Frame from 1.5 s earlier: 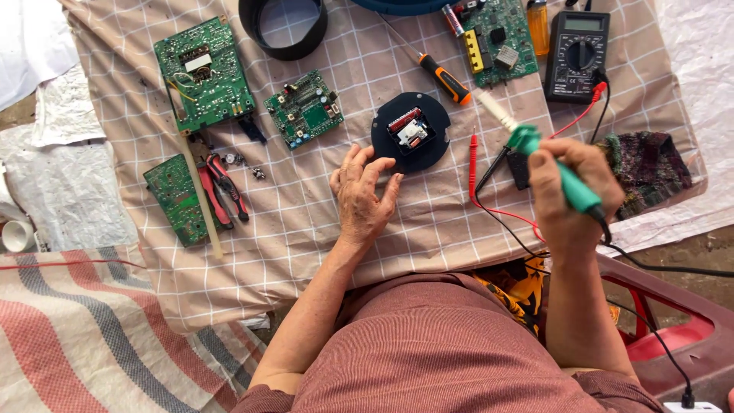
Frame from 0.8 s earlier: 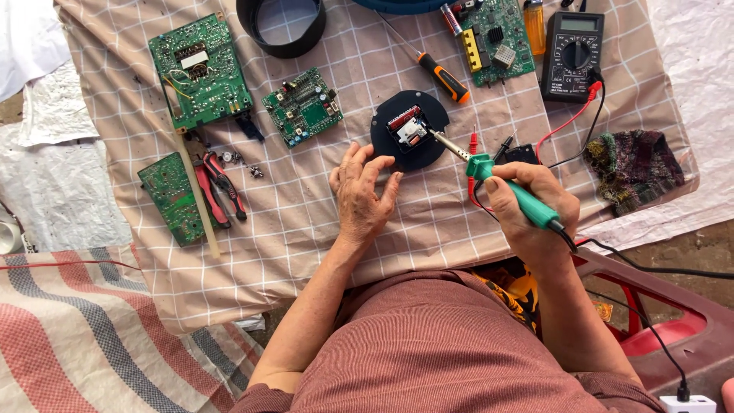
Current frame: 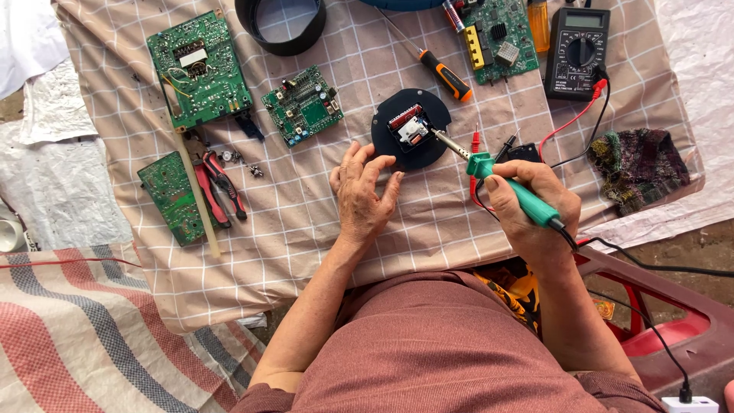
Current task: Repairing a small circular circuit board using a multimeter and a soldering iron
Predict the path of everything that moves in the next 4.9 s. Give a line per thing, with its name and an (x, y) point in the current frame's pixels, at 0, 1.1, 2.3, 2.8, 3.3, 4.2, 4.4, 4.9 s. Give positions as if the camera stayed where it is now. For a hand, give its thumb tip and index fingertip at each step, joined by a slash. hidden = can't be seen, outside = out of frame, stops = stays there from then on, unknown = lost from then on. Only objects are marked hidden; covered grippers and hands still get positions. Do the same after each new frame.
green soldering iron: (501, 181) (557, 124) (550, 123) (523, 179) (507, 184) stops
right hand: (493, 175)/(498, 170) (555, 120)/(562, 116) (549, 122)/(552, 118) (518, 174)/(524, 171) (500, 179)/(506, 174) (492, 176)/(499, 170) stops

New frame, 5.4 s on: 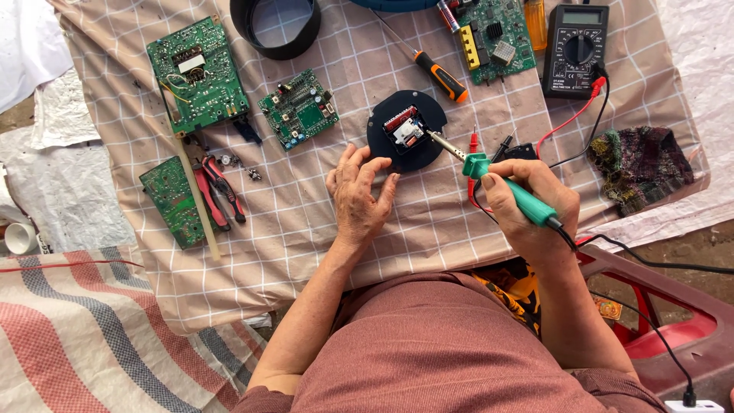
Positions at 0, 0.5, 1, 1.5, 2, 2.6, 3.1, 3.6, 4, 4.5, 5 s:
green soldering iron: (498, 181) (497, 180) (545, 173) (549, 133) (542, 131) (541, 131) (540, 135) (543, 134) (517, 133) (497, 106) (497, 106)
right hand: (488, 175)/(493, 169) (490, 171)/(494, 168) (553, 170)/(558, 162) (552, 128)/(555, 125) (543, 125)/(545, 121) (541, 122)/(548, 122) (546, 131)/(553, 128) (551, 130)/(559, 124) (548, 134)/(543, 121) (535, 147)/(529, 140) (576, 31)/(597, 44)

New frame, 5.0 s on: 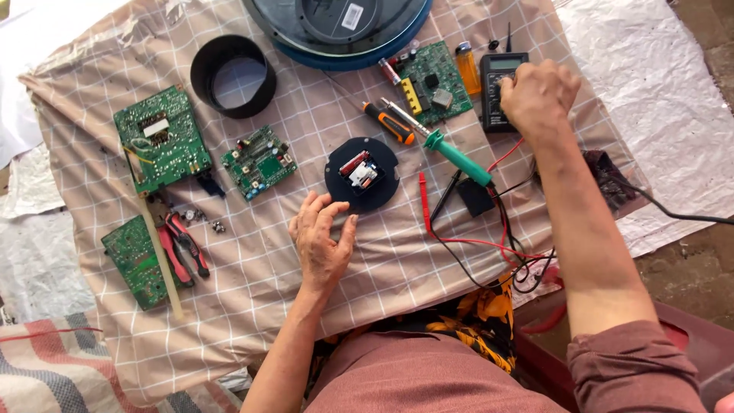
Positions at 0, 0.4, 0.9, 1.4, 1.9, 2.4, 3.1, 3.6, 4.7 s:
green soldering iron: (443, 148) (443, 148) (443, 148) (443, 148) (443, 148) (443, 148) (443, 148) (443, 148) (435, 135)
red multimeter probe: (424, 200) (424, 200) (424, 200) (426, 195) (403, 212) (380, 229) (286, 175) (295, 180) (303, 187)
black multimeter probe: (445, 196) (445, 196) (445, 196) (445, 206) (443, 211) (435, 208) (372, 150) (441, 124) (456, 146)
left hand: (352, 219)/(345, 207) (352, 220)/(344, 208) (349, 226)/(345, 218) (423, 220)/(431, 214) (410, 230)/(418, 229) (398, 242)/(404, 239) (271, 187)/(273, 176) (270, 184)/(278, 175) (277, 188)/(286, 177)
right hand: (503, 78)/(524, 88) (511, 71)/(527, 86) (507, 75)/(522, 88) (454, 207)/(449, 208) (456, 208)/(445, 207) (446, 202)/(432, 200) (381, 138)/(374, 139) (450, 111)/(439, 118) (430, 155)/(438, 135)

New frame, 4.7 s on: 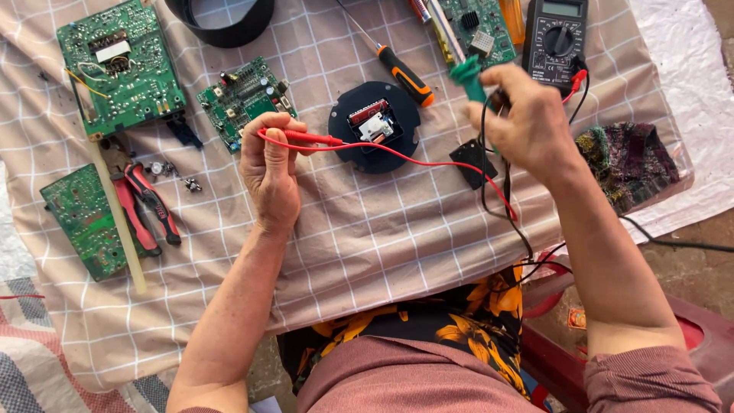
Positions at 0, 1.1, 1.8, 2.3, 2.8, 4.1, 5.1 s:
green soldering iron: (471, 87) (468, 54) stops
black multimeter probe: (500, 100) (428, 74) (420, 95) (420, 98) stops
left hand: (274, 134)/(285, 121) (271, 128)/(286, 113) (286, 135)/(302, 125) (289, 135)/(305, 126) (291, 133)/(309, 126) (284, 134)/(305, 127) (293, 135)/(311, 128)
right hand: (466, 110)/(477, 85) (447, 62)/(453, 71) (449, 68)/(440, 90) (445, 69)/(438, 90) (435, 71)/(433, 89) (445, 64)/(438, 92) (438, 66)/(434, 93)

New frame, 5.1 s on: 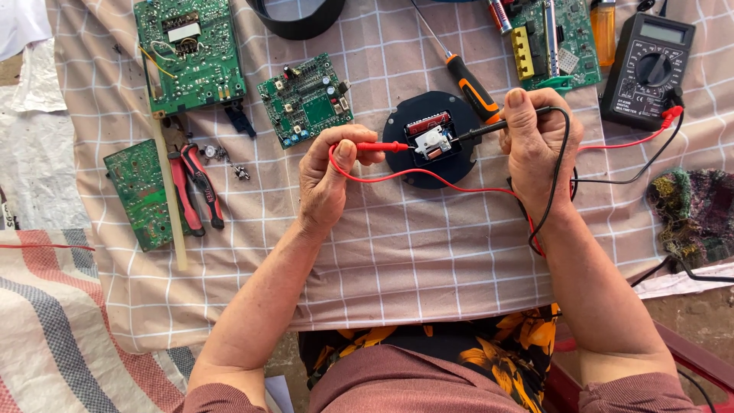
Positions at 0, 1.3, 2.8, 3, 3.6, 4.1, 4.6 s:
black multimeter probe: (489, 128) (489, 119) (485, 120) (485, 120) (485, 120) (485, 121) (511, 123)
right hand: (515, 86)/(504, 113) (519, 90)/(505, 107) (507, 92)/(501, 106) (507, 92)/(502, 107) (505, 92)/(501, 105) (507, 90)/(501, 106) (557, 84)/(535, 113)

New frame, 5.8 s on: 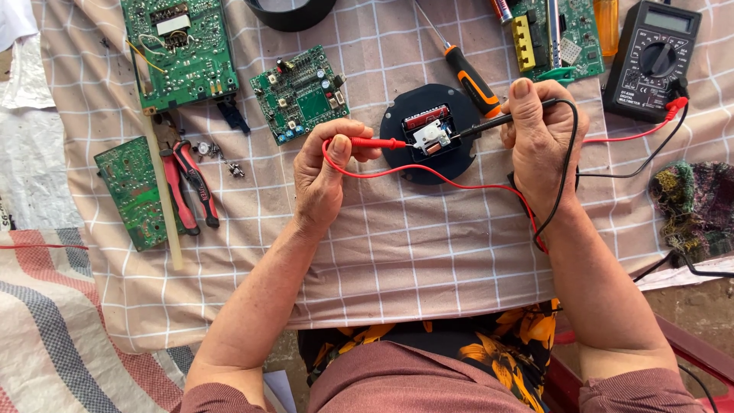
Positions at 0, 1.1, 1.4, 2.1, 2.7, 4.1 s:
red multimeter probe: (370, 143) (382, 153) stops
left hand: (342, 139)/(360, 129) (362, 153)/(379, 144) stops
right hand: (522, 76)/(508, 107) (516, 80)/(503, 109) (512, 81)/(502, 110) (510, 87)/(508, 113) stops

